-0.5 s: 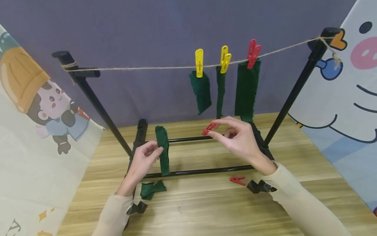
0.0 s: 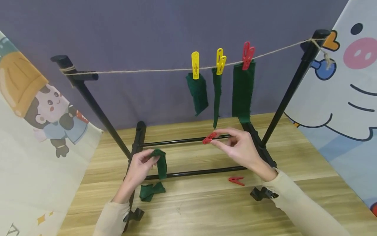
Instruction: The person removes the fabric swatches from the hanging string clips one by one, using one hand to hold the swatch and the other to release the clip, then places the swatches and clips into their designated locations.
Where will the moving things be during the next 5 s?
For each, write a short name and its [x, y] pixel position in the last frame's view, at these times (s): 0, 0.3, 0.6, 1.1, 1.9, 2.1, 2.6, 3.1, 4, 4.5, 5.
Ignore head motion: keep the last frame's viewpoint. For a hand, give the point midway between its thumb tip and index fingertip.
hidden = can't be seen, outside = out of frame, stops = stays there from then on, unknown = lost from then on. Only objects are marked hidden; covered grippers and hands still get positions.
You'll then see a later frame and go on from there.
long dark green fabric strip: [161, 162] [162, 167] [162, 176] [164, 182] [159, 187] [159, 188] [160, 190] [160, 192] [158, 197] [156, 199] [155, 201]
red clothespin: [210, 138] [212, 142] [213, 149] [215, 156] [219, 167] [220, 169] [225, 176] [227, 177] [227, 180] stops
left hand: [161, 156] [160, 161] [161, 168] [164, 176] [160, 181] [162, 182] [164, 186] [161, 189] [164, 190] [160, 186] [162, 180]
right hand: [215, 139] [217, 144] [218, 150] [219, 157] [222, 168] [223, 170] [229, 178] [234, 181] [234, 182] [232, 179] [233, 171]

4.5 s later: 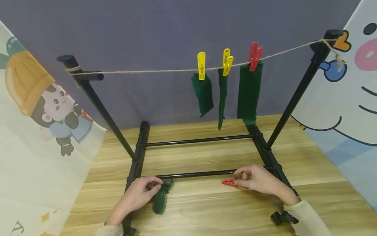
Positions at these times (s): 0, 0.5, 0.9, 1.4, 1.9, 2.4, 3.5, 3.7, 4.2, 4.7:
left hand: [163, 187] [165, 181] [167, 176] [170, 174] [174, 169] [177, 165] [190, 158] [190, 155] [186, 144] [187, 132]
right hand: [236, 181] [237, 174] [236, 169] [233, 167] [233, 160] [234, 152] [234, 137] [233, 134] [229, 129] [224, 117]

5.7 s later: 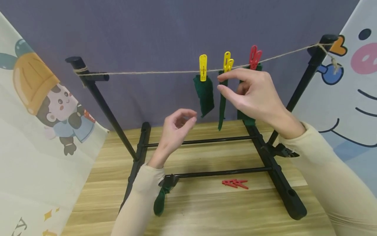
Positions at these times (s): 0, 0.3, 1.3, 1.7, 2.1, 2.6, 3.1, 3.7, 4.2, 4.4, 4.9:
short dark green fabric swatch: [204, 95] [204, 95] [205, 96] [205, 92] [206, 94] [206, 97] [205, 94] [203, 92] [203, 98] [203, 101] [200, 104]
left hand: [198, 117] [198, 112] [204, 95] [205, 92] [206, 93] [204, 94] [204, 94] [201, 92] [200, 94] [199, 95] [197, 98]
right hand: [220, 84] [216, 78] [204, 64] [205, 72] [207, 68] [207, 71] [211, 73] [215, 66] [217, 63] [218, 63] [218, 69]

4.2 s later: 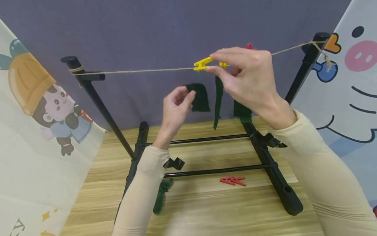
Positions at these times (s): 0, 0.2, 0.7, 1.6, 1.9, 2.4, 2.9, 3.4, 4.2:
short dark green fabric swatch: [199, 97] [199, 100] [196, 103] [195, 107] [195, 108] [195, 111] [195, 114] [193, 120] [191, 125]
yellow clothespin: [203, 64] [203, 64] [204, 68] [202, 80] [202, 83] [203, 90] [204, 97] [201, 104] [201, 114]
left hand: [196, 92] [195, 94] [193, 97] [192, 102] [192, 103] [192, 106] [193, 110] [191, 115] [190, 121]
right hand: [211, 62] [212, 62] [212, 67] [209, 79] [209, 81] [210, 89] [211, 96] [209, 105] [208, 115]

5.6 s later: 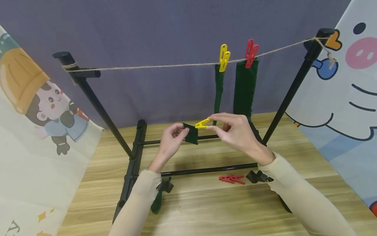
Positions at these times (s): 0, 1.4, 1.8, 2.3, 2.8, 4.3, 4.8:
short dark green fabric swatch: [191, 134] [182, 155] [178, 164] [171, 175] [168, 183] stops
yellow clothespin: [203, 124] [204, 143] [207, 150] [212, 158] [213, 167] [216, 178] [216, 179]
left hand: [189, 129] [180, 151] [177, 162] [172, 171] [167, 182] [170, 180] [170, 178]
right hand: [210, 125] [211, 145] [213, 151] [218, 160] [218, 168] [224, 180] [225, 174]

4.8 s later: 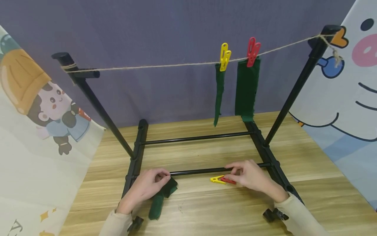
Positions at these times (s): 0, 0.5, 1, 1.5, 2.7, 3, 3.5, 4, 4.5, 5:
left hand: [171, 179] [171, 177] [172, 174] [175, 172] [189, 161] [191, 157] [192, 150] [196, 143] [199, 133] [206, 122]
right hand: [226, 175] [226, 172] [226, 167] [226, 162] [222, 149] [222, 144] [223, 138] [223, 133] [222, 124] [221, 109]

